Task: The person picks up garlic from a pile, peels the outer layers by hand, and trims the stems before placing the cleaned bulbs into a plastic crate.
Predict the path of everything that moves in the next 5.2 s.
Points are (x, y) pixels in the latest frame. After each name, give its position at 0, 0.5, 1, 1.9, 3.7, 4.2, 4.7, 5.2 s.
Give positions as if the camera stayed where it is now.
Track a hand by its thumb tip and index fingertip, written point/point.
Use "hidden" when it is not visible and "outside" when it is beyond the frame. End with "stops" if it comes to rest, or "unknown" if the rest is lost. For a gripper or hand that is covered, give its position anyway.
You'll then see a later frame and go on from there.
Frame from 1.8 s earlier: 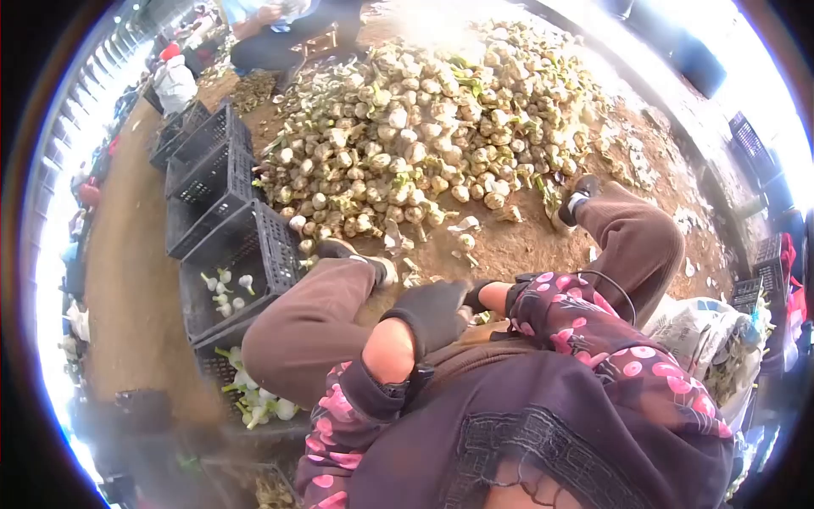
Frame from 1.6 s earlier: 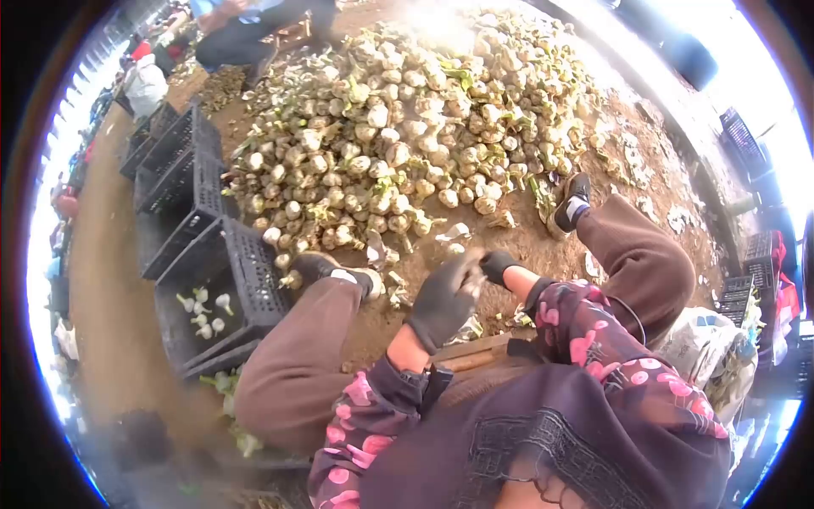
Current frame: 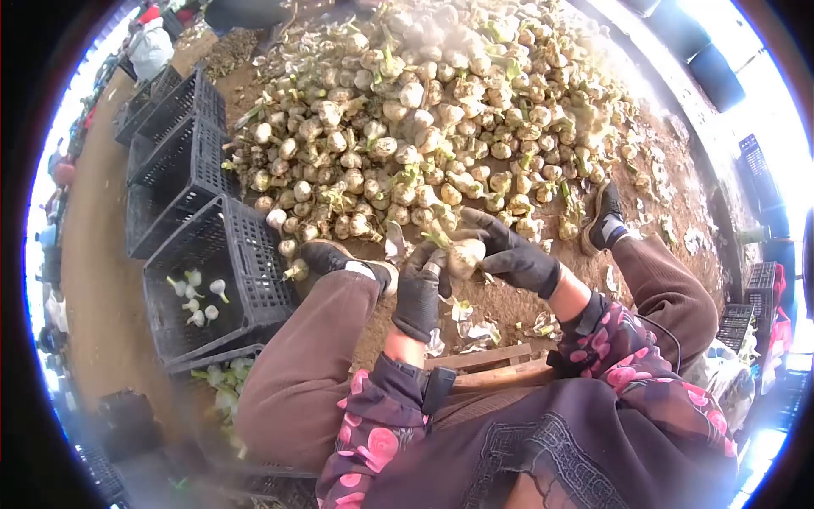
garlic bulb with stem: (464, 256) (497, 293) (494, 284) (520, 299) (497, 299) (472, 275) (264, 350) hidden
left hand: (444, 253)/(448, 250) (470, 285)/(475, 274) (465, 287)/(458, 243) (516, 324)/(531, 307) (477, 300)/(488, 281) (473, 288)/(473, 274) (477, 330)/(471, 323) (473, 296)/(472, 280)
right hand: (478, 272)/(456, 230) (488, 328)/(504, 255) (510, 283)/(499, 248) (533, 284)/(518, 265) (550, 293)/(550, 280) (505, 316)/(510, 277) (304, 341)/(274, 314) (502, 179)/(506, 171)

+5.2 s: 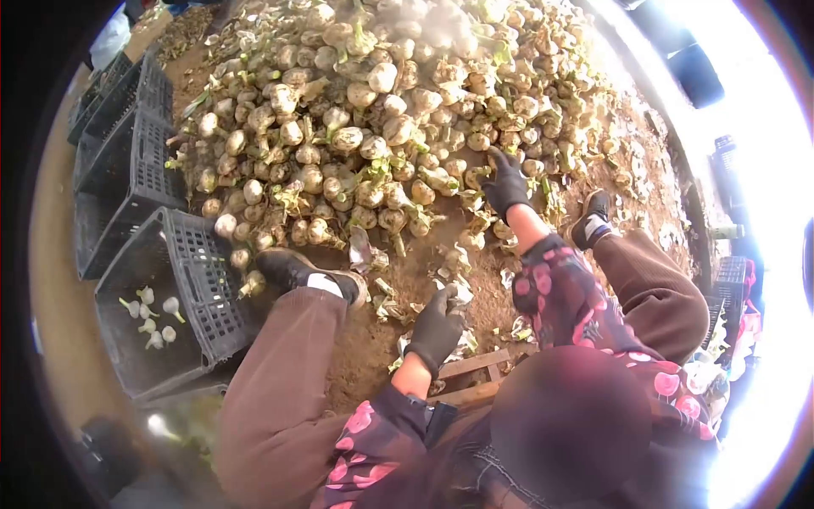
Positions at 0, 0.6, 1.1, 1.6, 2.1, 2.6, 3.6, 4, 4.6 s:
garlic bulb with stem: hidden (454, 301) (492, 328) (493, 326) (517, 334) (481, 331) (348, 479) (212, 460) hidden
garlic bulb with stem: hidden (518, 234) (518, 234) (518, 234) (518, 234) (518, 234) (518, 234) (504, 265) (473, 324)
left hand: (457, 311)/(454, 291) (439, 297)/(449, 269) (469, 320)/(463, 299) (476, 334)/(491, 298) (455, 341)/(449, 319) (490, 341)/(471, 297) (388, 414)/(362, 383) (249, 379)/(250, 346) (456, 329)/(458, 316)
right hand: (486, 173)/(490, 164) (464, 316)/(447, 253) (485, 346)/(493, 301) (503, 293)/(483, 285) (534, 307)/(501, 298) (497, 336)/(506, 322) (510, 287)/(514, 281) (497, 233)/(498, 221) (489, 346)/(480, 308)

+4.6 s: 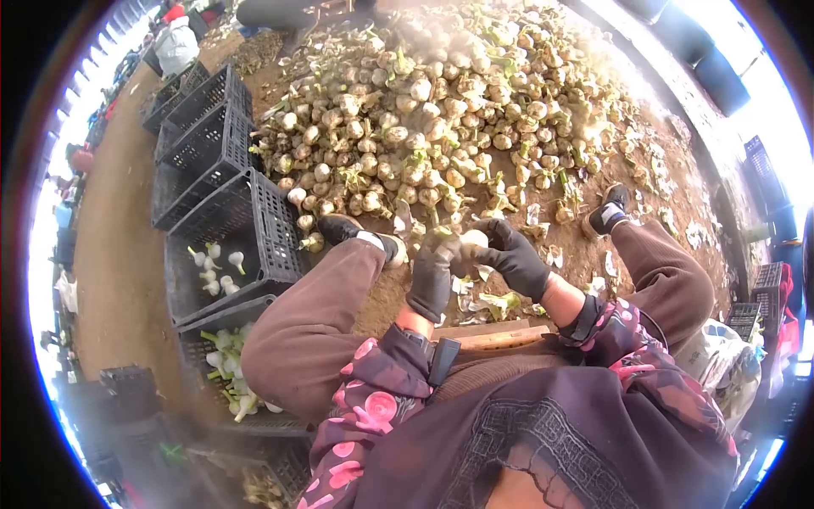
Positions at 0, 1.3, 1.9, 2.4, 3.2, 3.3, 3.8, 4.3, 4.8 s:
garlic bulb with stem: (472, 243) (493, 247) (472, 248) (478, 253) (464, 262) (398, 258) hidden hidden hidden
garlic bulb with stem: hidden hidden (494, 217) (494, 217) (494, 217) (494, 217) (489, 215) (472, 237) (488, 243)
left hand: (455, 240)/(460, 235) (464, 292)/(463, 267) (477, 269)/(462, 231) (481, 278)/(477, 234) (458, 275)/(457, 249) (420, 266)/(415, 232) (311, 231)/(308, 201) (461, 229)/(458, 222) (466, 248)/(469, 237)
right hand: (479, 249)/(475, 227) (501, 225)/(484, 231) (479, 262)/(491, 257) (510, 228)/(512, 239) (525, 230)/(515, 220) (523, 261)/(508, 248) (487, 217)/(500, 205) (479, 260)/(472, 223) (484, 269)/(487, 227)

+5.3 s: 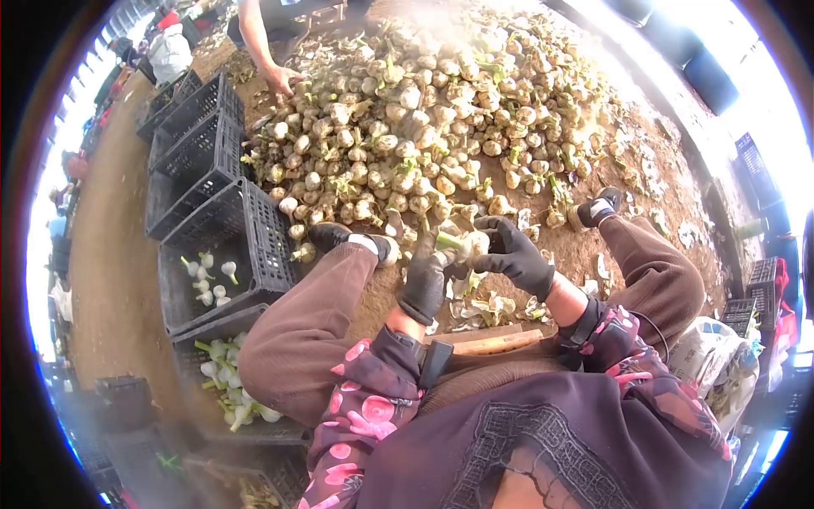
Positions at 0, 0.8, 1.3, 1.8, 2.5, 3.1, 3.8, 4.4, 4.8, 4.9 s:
garlic bulb with stem: (472, 246) (493, 228) (462, 244) (468, 250) (480, 250) (481, 240) (483, 253) (479, 239) (468, 238) (467, 240)
left hand: (450, 252)/(454, 231) (459, 290)/(452, 277) (478, 266)/(466, 232) (469, 275)/(460, 234) (469, 255)/(482, 250) (462, 246)/(462, 229) (461, 261)/(474, 242) (471, 252)/(468, 227) (473, 260)/(454, 231) (471, 263)/(448, 228)
right hand: (477, 256)/(474, 226) (511, 213)/(494, 213) (482, 246)/(485, 237) (489, 250)/(493, 248) (494, 255)/(480, 229) (476, 261)/(473, 222) (487, 233)/(476, 235) (500, 228)/(484, 219) (476, 248)/(476, 234) (474, 252)/(477, 235)

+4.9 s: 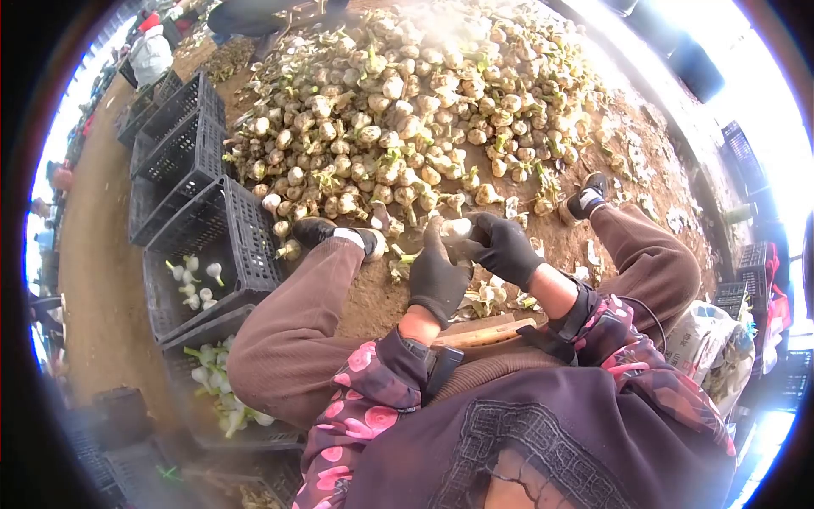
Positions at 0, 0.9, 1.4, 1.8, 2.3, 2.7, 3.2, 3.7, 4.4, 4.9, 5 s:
garlic bulb with stem: (455, 230) (454, 231) (463, 236) (473, 243) (457, 242) (462, 258) hidden hidden hidden hidden hidden
garlic bulb with stem: (487, 195) (487, 195) (487, 195) (487, 195) (487, 195) (487, 195) (481, 193) (454, 236) (463, 245) (467, 243) (470, 241)
left hand: (461, 254)/(436, 219) (465, 247)/(449, 225) (470, 254)/(459, 225) (459, 269)/(459, 219) (439, 261)/(449, 229) (435, 271)/(449, 239) (191, 344)/(182, 330) (449, 230)/(444, 224) (448, 243)/(444, 223) (443, 246)/(442, 218) (446, 250)/(447, 215)
right hand: (464, 242)/(465, 225) (486, 223)/(491, 231) (494, 216)/(492, 219) (510, 206)/(497, 211) (502, 262)/(499, 260) (484, 243)/(484, 242) (481, 201)/(486, 184) (459, 217)/(449, 210) (461, 270)/(461, 221) (462, 260)/(465, 227) (482, 226)/(466, 233)

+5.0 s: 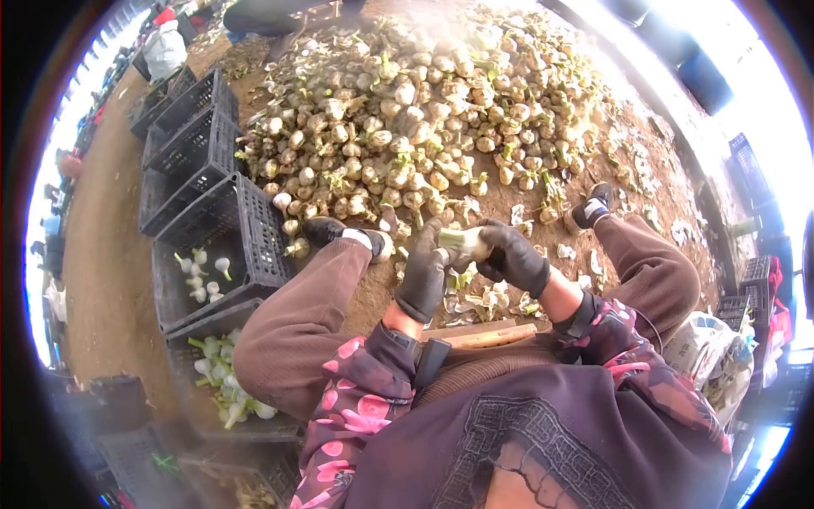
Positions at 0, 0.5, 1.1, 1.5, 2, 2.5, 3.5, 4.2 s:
garlic bulb with stem: (473, 244) (477, 251) hidden hidden hidden (441, 234) (424, 242) (261, 245)
left hand: (450, 252)/(453, 219) (449, 258)/(463, 251) (452, 259)/(447, 233) (377, 218)/(362, 204) (389, 229)/(385, 217) (424, 223)/(441, 215) (404, 220)/(414, 218) (245, 253)/(254, 244)
right hand: (485, 231)/(470, 237) (482, 232)/(474, 237) (483, 233)/(476, 229) (444, 264)/(439, 241) (418, 235)/(415, 234) (458, 219)/(448, 219) (452, 275)/(452, 271) (448, 273)/(454, 266)

